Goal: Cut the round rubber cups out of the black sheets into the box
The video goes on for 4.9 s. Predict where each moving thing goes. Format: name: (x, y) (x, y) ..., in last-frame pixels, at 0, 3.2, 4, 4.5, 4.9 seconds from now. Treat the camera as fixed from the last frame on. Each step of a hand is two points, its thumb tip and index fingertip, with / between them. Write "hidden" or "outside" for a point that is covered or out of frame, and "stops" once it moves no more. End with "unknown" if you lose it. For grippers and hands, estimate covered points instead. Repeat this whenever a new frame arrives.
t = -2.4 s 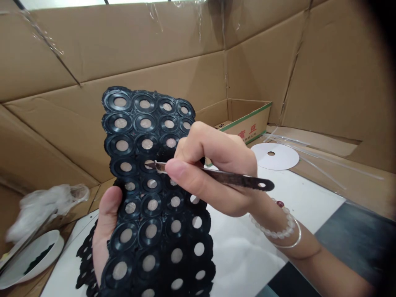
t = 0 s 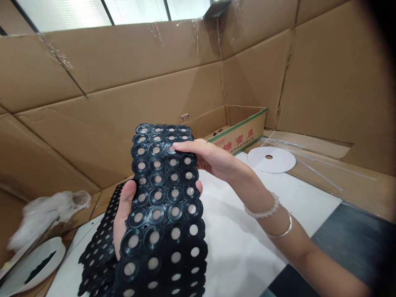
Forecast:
black rubber sheet of round cups: (165, 196) (192, 171) (187, 175) (187, 178) (184, 175)
right hand: (168, 143)/(172, 162) (213, 110)/(215, 112) (217, 112)/(217, 115) (214, 117)/(212, 119) (212, 117)/(210, 119)

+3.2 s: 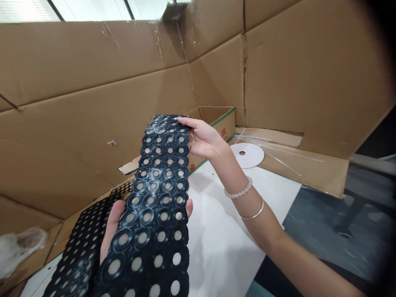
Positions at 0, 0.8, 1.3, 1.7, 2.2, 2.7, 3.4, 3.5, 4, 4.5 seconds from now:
black rubber sheet of round cups: (158, 188) (156, 192) (153, 197) (149, 195) (141, 195) (140, 194) (136, 198) (136, 197) (133, 198) (127, 198)
right hand: (174, 119)/(176, 121) (181, 120)/(179, 124) (178, 125)/(175, 129) (175, 126)/(172, 129) (170, 126)/(165, 130) (170, 128)/(165, 130) (166, 130)/(165, 133) (166, 131)/(166, 134) stops

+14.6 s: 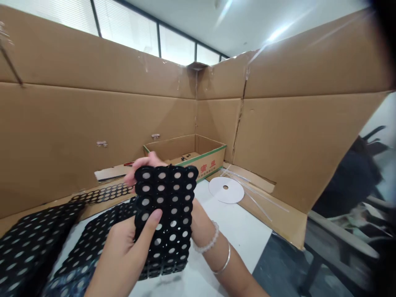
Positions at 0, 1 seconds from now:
black rubber sheet of round cups: (166, 224) (111, 199)
left hand: (161, 210)/(151, 238) (104, 177)/(119, 180)
right hand: (152, 154)/(144, 170) (145, 143)/(140, 148)

